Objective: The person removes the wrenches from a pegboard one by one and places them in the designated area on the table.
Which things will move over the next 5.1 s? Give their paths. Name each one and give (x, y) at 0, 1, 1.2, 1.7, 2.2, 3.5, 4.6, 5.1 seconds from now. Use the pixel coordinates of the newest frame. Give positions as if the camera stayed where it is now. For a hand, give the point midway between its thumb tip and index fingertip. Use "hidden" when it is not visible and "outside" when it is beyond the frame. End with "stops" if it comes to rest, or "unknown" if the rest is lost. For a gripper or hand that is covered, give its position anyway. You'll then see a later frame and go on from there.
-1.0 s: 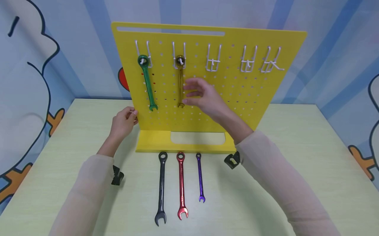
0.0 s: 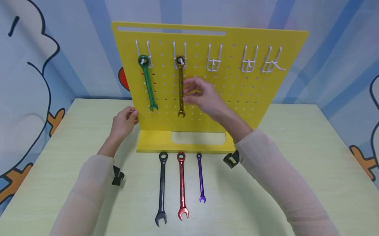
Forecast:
gold wrench: (181, 87) (185, 90) (186, 90) (187, 92) (188, 93) (198, 110) (216, 155) (218, 173)
right hand: (183, 94) (184, 95) (185, 95) (186, 97) (187, 97) (198, 113) (214, 152) (215, 167)

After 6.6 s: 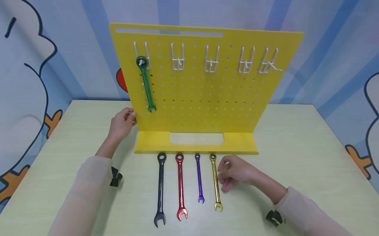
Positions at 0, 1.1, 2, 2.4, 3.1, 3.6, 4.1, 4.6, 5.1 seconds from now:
right hand: (216, 170) (212, 153) (195, 138) (188, 133) (174, 121) (167, 110) (157, 101) (152, 97) (153, 97)

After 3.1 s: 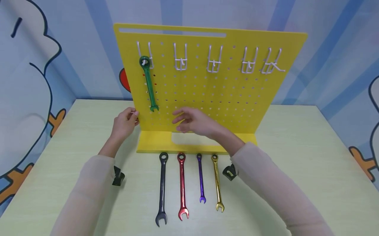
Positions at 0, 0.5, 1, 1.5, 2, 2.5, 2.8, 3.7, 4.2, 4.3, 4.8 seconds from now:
green wrench: (149, 84) (149, 84) (149, 84) (150, 84) (151, 88) (153, 92) (154, 93) (155, 96) (163, 102) (165, 104) (177, 112)
right hand: (176, 121) (169, 110) (160, 101) (154, 97) (156, 97) (155, 99) (156, 100) (158, 104) (165, 109) (167, 110) (178, 117)

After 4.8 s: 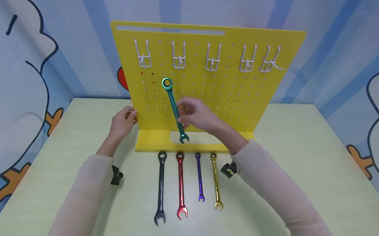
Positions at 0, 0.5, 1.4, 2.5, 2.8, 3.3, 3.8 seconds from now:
green wrench: (175, 111) (188, 122) (207, 143) (230, 164) (235, 171) (236, 181) (236, 183)
right hand: (177, 116) (188, 125) (205, 142) (226, 161) (230, 167) (233, 176) (232, 178)

